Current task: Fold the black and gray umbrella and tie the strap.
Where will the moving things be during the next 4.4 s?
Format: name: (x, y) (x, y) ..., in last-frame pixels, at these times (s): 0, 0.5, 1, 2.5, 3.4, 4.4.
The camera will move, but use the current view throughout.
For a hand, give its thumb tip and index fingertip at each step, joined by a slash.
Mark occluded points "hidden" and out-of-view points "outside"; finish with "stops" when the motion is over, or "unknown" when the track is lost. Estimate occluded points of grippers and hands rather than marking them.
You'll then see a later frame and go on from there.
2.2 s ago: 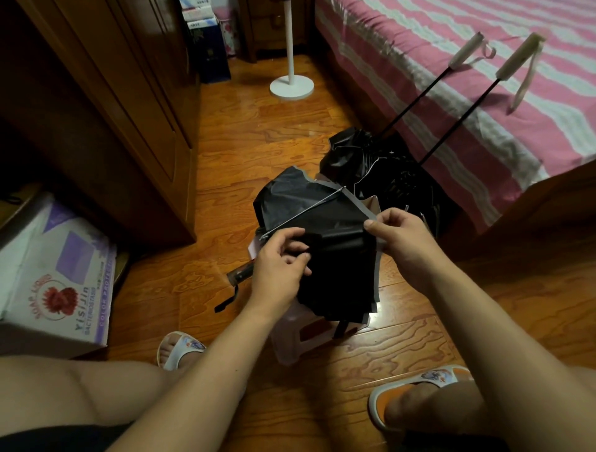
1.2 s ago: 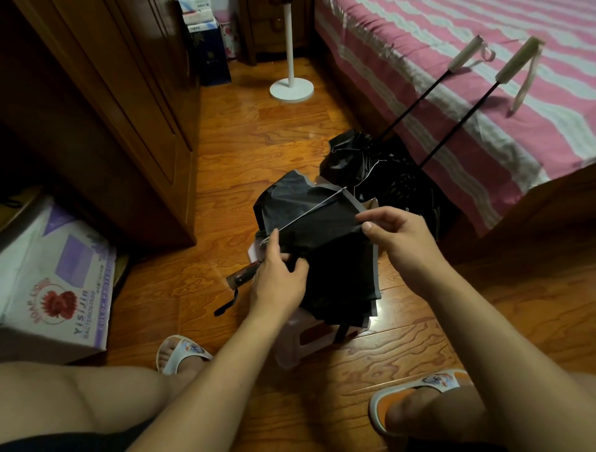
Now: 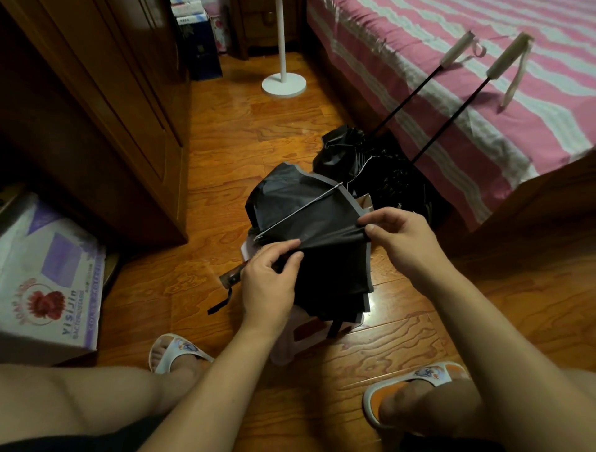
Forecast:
black and gray folding umbrella: (310, 240) (310, 241) (310, 242) (312, 247) (302, 241) (293, 232)
left hand: (298, 251)/(298, 238) (294, 252)/(295, 240) (304, 282)/(297, 269) (309, 305)/(306, 305) (264, 202)/(251, 189) (271, 243)/(261, 219)
right hand: (367, 226)/(357, 220) (370, 243)/(371, 216) (381, 253)/(384, 244) (376, 295)/(381, 288) (325, 261)/(323, 245) (336, 174)/(332, 165)

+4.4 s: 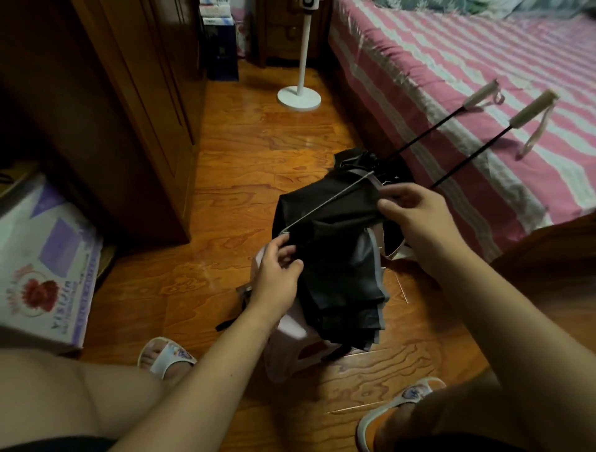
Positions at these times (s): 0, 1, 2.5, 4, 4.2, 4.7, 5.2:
black and gray folding umbrella: (326, 252) (339, 260) (333, 265) (338, 159) (332, 248) (324, 276) (331, 282)
left hand: (299, 260)/(291, 234) (324, 271)/(326, 249) (329, 316)/(321, 311) (248, 188)/(246, 171) (259, 280)/(256, 265) (264, 293)/(254, 281) (334, 358)/(317, 353)
right hand: (380, 201)/(377, 192) (400, 227)/(393, 224) (390, 300)/(393, 296) (412, 206)/(381, 209) (400, 240)/(385, 247) (374, 332)/(373, 327) (391, 364)/(392, 352)

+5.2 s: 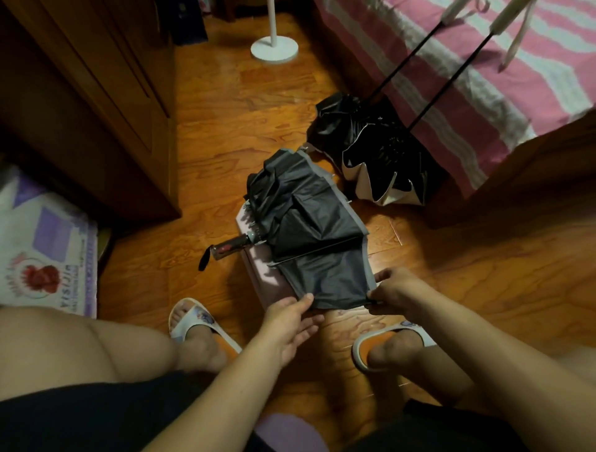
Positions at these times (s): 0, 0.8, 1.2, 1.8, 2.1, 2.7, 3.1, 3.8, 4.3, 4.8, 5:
left hand: (314, 298)/(301, 297) (304, 297)/(298, 288) (307, 294)/(301, 285) (309, 300)/(307, 296) (306, 299)/(307, 297) (309, 309)/(303, 301) (313, 321)/(309, 307) (317, 315)/(308, 307) (316, 324)/(314, 317) (276, 258)/(282, 254) (289, 226)/(284, 224)
right hand: (370, 297)/(370, 286) (370, 293)/(373, 282) (368, 289)/(366, 287) (373, 288)/(370, 290) (375, 293)/(379, 291) (377, 291)/(385, 288) (382, 306)/(382, 292) (370, 288)/(369, 290) (379, 281)/(382, 274) (322, 196)/(333, 177) (336, 206)/(340, 192)

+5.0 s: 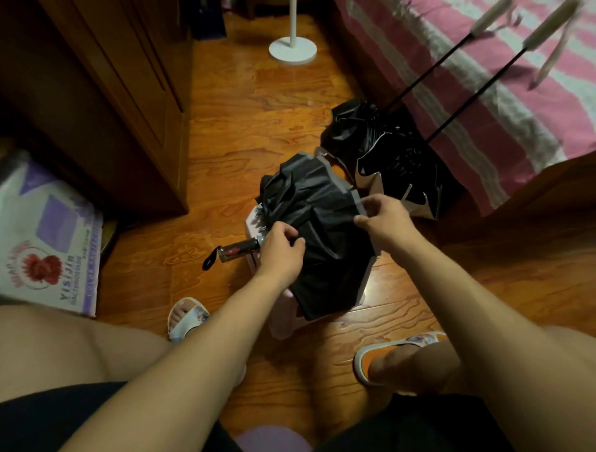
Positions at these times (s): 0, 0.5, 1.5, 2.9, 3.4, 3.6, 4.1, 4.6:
left hand: (302, 235)/(297, 232) (301, 258)/(300, 239) (305, 251)/(305, 233) (321, 306)/(316, 298) (318, 311)/(316, 307) (314, 319)/(312, 315) (319, 316)/(314, 311) (324, 334)/(321, 330)
right hand: (353, 217)/(357, 203) (352, 223)/(368, 207) (386, 208)/(378, 206) (391, 312)/(395, 283) (379, 303)/(375, 305) (384, 314)/(389, 313) (389, 321)/(397, 301) (396, 327)/(397, 295)

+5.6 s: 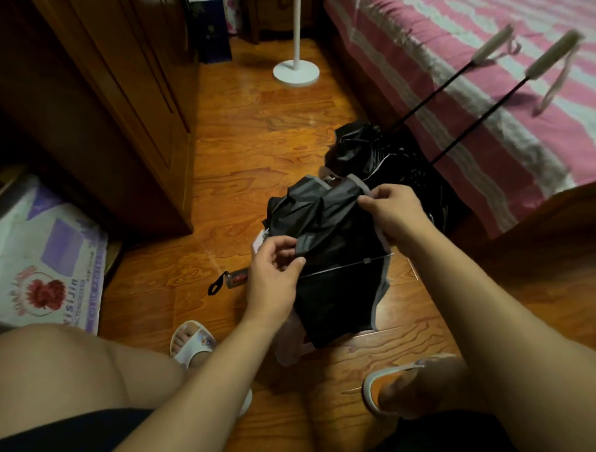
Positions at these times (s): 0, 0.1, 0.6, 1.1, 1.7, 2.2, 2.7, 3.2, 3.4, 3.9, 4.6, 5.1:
black and gray folding umbrella: (324, 257) (328, 258) (333, 263) (334, 263) (333, 265) (331, 267) (333, 262) (328, 260) (323, 260) (317, 252) (318, 254) (322, 251)
left hand: (303, 259)/(298, 242) (304, 267)/(306, 243) (315, 276)/(302, 223) (309, 267)/(285, 215) (305, 273)/(311, 255) (300, 302)/(308, 313) (323, 326)/(317, 322) (324, 335)/(320, 334) (320, 329)/(318, 331) (266, 248)/(261, 258) (273, 229)/(269, 234) (294, 246)/(294, 226)
right hand: (356, 198)/(361, 208) (368, 210)/(369, 211) (384, 230)/(372, 221) (389, 220)/(379, 215) (394, 243)/(388, 228) (405, 305)/(404, 301) (395, 305)/(390, 312) (390, 325)/(398, 314) (382, 232)/(385, 220) (312, 192)/(328, 181) (342, 214)/(347, 198) (342, 204)/(356, 187)

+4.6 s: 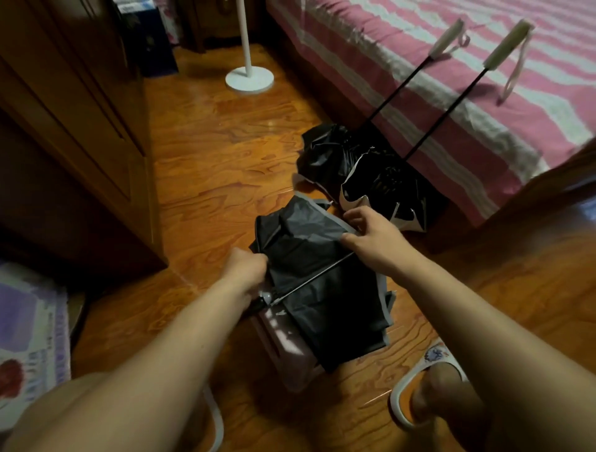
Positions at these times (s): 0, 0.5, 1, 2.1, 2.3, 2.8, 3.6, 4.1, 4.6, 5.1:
black and gray folding umbrella: (321, 278) (326, 275) (322, 279) (325, 262) (324, 269) (324, 273) stops
left hand: (267, 258)/(262, 263) (295, 275)/(293, 253) (294, 290)/(285, 279) (297, 260)/(279, 208) (286, 245)/(264, 212) (289, 258)/(293, 236) (290, 255)/(280, 262) (285, 257)/(279, 241) (288, 255)/(274, 226) (287, 252)/(289, 239)
right hand: (341, 232)/(342, 213) (340, 221)/(348, 200) (305, 213)/(312, 204) (361, 196)/(358, 212) (359, 194)/(365, 213) (364, 197)/(362, 185) (368, 214)/(365, 207) (373, 209)/(368, 200) (370, 204)/(365, 197) (366, 201)/(361, 193)

